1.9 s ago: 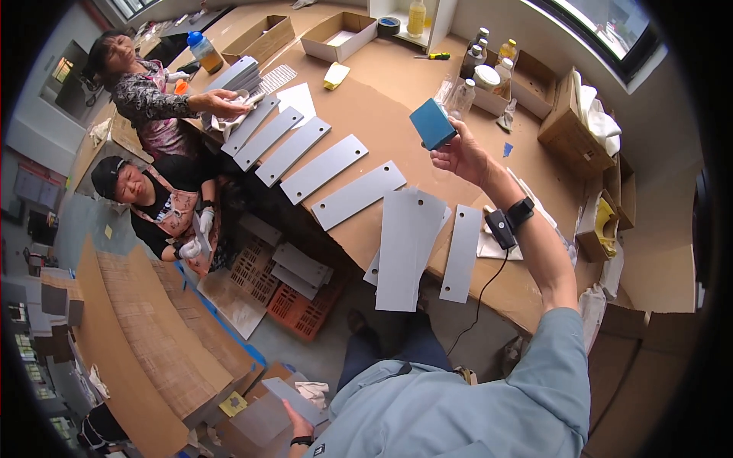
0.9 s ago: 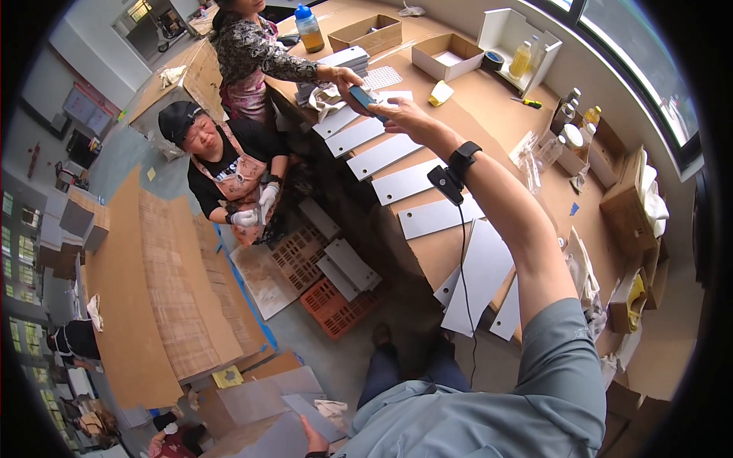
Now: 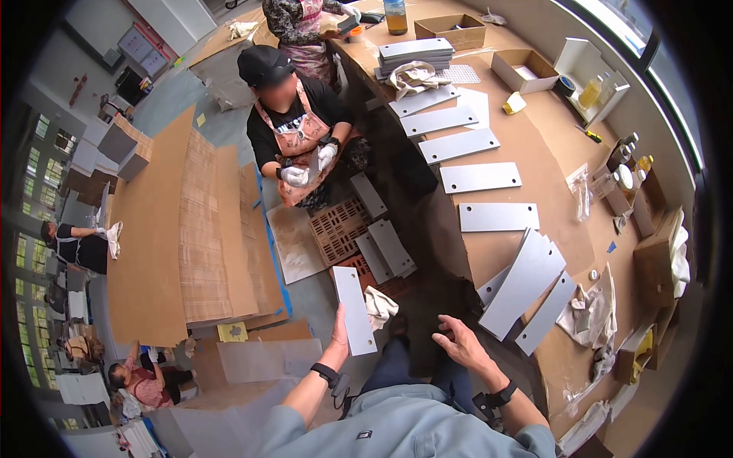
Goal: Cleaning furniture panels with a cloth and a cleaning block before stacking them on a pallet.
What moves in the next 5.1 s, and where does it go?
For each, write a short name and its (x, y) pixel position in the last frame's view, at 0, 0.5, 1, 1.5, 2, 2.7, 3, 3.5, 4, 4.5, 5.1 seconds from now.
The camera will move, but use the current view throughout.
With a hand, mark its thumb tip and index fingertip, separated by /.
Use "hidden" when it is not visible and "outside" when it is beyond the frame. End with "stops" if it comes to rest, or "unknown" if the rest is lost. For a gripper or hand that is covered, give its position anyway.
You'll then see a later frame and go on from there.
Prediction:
gray panel with two holes: (354, 310) (406, 330) (388, 334) (377, 347) (354, 314) (348, 323) (355, 333) (368, 341) (365, 346) (353, 353) (357, 344)
off-white cleaning cloth: (379, 307) (432, 320) (402, 353) (380, 271) (368, 344) (392, 328) (388, 333) (370, 302) (356, 321) (393, 356) (380, 337)
left hand: (339, 303)/(362, 307) (388, 326)/(413, 319) (369, 335)/(399, 328) (355, 347)/(388, 342) (340, 318)/(362, 309) (345, 317)/(351, 304) (333, 332)/(354, 316) (349, 339)/(372, 326) (345, 346)/(369, 332) (334, 356)/(357, 339) (338, 349)/(356, 331)
right hand: (436, 340)/(437, 326) (436, 316)/(427, 317) (411, 359)/(403, 343) (384, 274)/(384, 266) (381, 347)/(370, 345) (402, 327)/(393, 325) (398, 333)/(389, 331) (376, 304)/(373, 300) (366, 320)/(361, 318) (402, 351)/(394, 351) (378, 342)/(375, 334)

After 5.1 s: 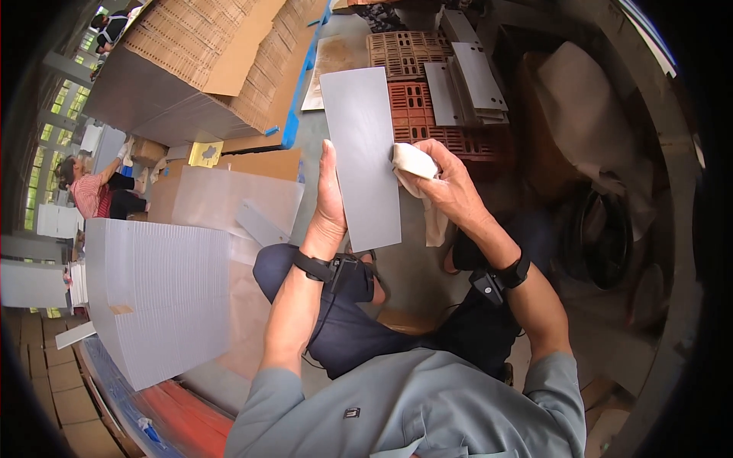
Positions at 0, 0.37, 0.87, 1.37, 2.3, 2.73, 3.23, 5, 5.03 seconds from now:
gray panel with two holes: (362, 158) (369, 159) (387, 176) (390, 176) (349, 149) (391, 185) (385, 188) (231, 245) (233, 243)
off-white cleaning cloth: (417, 169) (421, 175) (438, 139) (391, 146) (431, 180) (364, 154) (439, 59) (411, 132) (411, 132)
left hand: (317, 139)/(372, 132) (330, 142)/(379, 137) (350, 150)/(407, 158) (361, 136)/(407, 142) (302, 132)/(361, 112) (357, 154)/(398, 148) (351, 172)/(405, 175) (194, 247)/(221, 218) (198, 245)/(226, 218)
right hand: (408, 176)/(408, 160) (408, 175)/(409, 164) (426, 129)/(424, 122) (408, 160)/(400, 143) (447, 194)/(436, 175) (385, 144)/(372, 130) (441, 51)/(438, 48) (315, 129)/(313, 116) (309, 129)/(309, 116)

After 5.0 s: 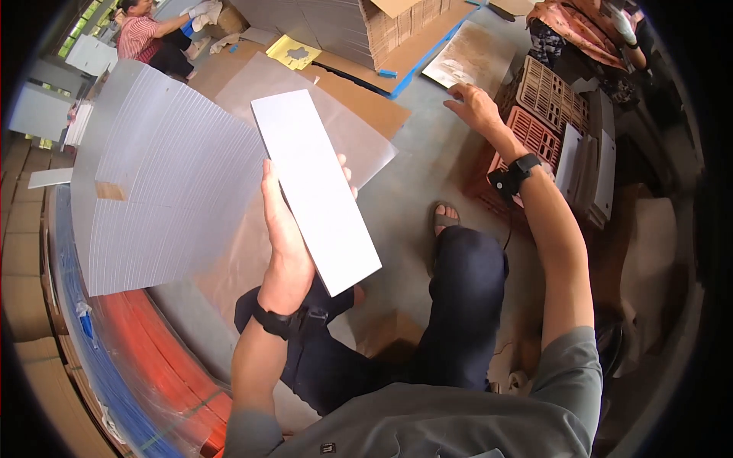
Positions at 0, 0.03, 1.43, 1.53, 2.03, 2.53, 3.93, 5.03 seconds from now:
gray panel with two holes: (317, 191) (321, 189) (355, 171) (356, 171) (360, 172) (358, 172) (354, 175) (336, 169)
small blue cleaning block: (387, 73) (387, 73) (377, 87) (376, 91) (371, 94) (371, 95) (367, 94) (386, 110)
left hand: (262, 166)/(319, 147) (268, 165)/(325, 150) (331, 153)/(367, 176) (333, 153)/(368, 176) (335, 152)/(371, 179) (333, 151)/(370, 179) (327, 155)/(367, 181) (306, 154)/(358, 172)
right hand: (450, 107)/(453, 92) (441, 102)/(446, 89) (385, 83)/(370, 88) (383, 88)/(369, 93) (373, 99)/(364, 94) (373, 101)/(364, 94) (369, 101)/(364, 95) (386, 119)/(385, 102)

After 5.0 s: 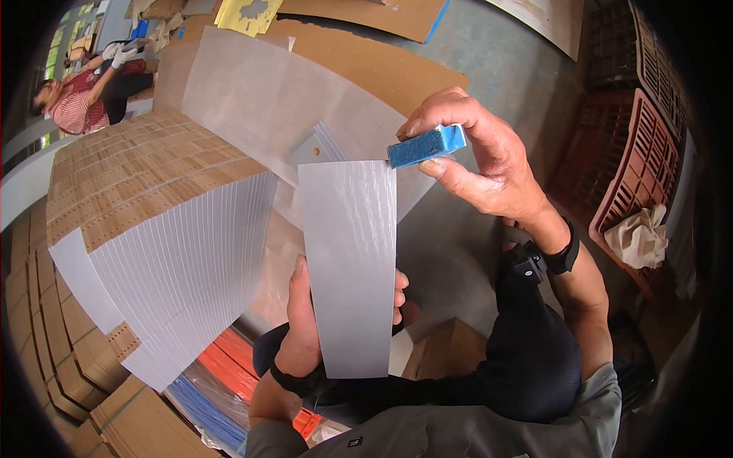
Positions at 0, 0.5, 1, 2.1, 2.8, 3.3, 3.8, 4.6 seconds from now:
gray panel with two holes: (350, 268) (370, 266) (362, 265) (356, 258) (355, 258) (290, 248) (287, 240) (293, 225)
small blue cleaning block: (426, 147) (394, 130) (433, 90) (431, 118) (431, 127) (428, 219) (428, 249) (361, 340)
left hand: (295, 253)/(387, 260) (317, 253)/(395, 250) (307, 250)/(387, 246) (303, 245)/(379, 232) (300, 243)/(373, 229) (224, 233)/(282, 194) (227, 219)/(278, 187) (226, 213)/(276, 183)
right hand: (428, 164)/(420, 127) (406, 146)/(389, 111) (429, 117)/(425, 85) (430, 132)/(432, 111) (430, 136)/(434, 118) (427, 212)/(439, 179) (435, 239)/(444, 209) (385, 324)/(379, 308)

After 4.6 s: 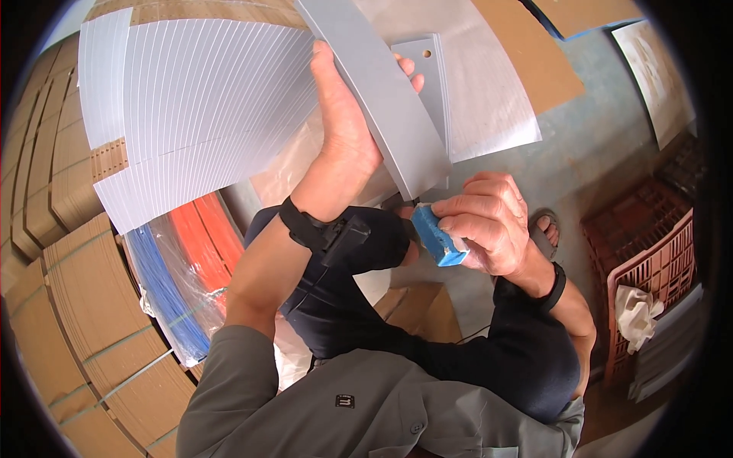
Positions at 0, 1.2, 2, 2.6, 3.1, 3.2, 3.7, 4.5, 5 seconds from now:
gray panel with two holes: (380, 97) (384, 93) (371, 99) (413, 98) (391, 115) (399, 116) (406, 108) (442, 78) (464, 84)
small blue cleaning block: (438, 235) (428, 245) (456, 226) (582, 19) (573, 6) (574, 6) outside stops
small stack of gray panels: (431, 92) (431, 92) (431, 92) (431, 92) (431, 92) (431, 92) (431, 92) (387, 101) (430, 82)
left hand: (317, 50)/(387, 51) (322, 45)/(389, 47) (326, 37)/(381, 58) (399, 65)/(391, 61) (370, 84)/(366, 83) (380, 87)/(373, 86) (412, 119)/(397, 121) (453, 128)/(447, 124) (476, 150)/(470, 141)
right hand: (431, 240)/(445, 218) (424, 249)/(432, 226) (455, 238)/(455, 216) (587, 32)/(592, 32) (579, 19)/(587, 22) (580, 18)/(592, 21) (439, 160)/(458, 134) (461, 116)/(479, 112) (508, 129)/(530, 81)

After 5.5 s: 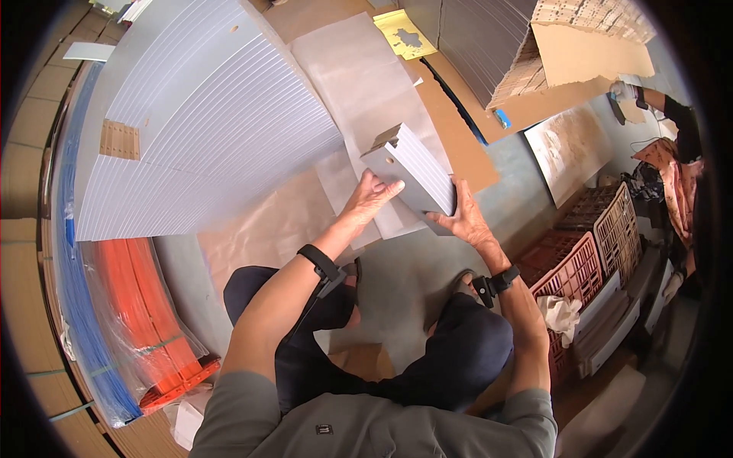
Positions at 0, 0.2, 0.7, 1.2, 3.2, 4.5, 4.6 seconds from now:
gray panel with two holes: (403, 187) (407, 184) (397, 191) (411, 178) (388, 92) (199, 49) (200, 47)
small stack of gray panels: (417, 172) (416, 159) (405, 166) (418, 164) (381, 109) (211, 66) (211, 66)
left hand: (405, 186)/(385, 175) (424, 201)/(405, 152) (416, 205)/(400, 162) (411, 222)/(393, 195) (340, 102)/(361, 91) (187, 100)/(220, 101) (189, 99)/(219, 101)
right hand: (433, 219)/(453, 178) (426, 218)/(444, 172) (413, 209)/(426, 166) (437, 203)/(450, 165) (512, 155)/(499, 126) (277, 29)/(319, 16) (278, 33)/(310, 20)

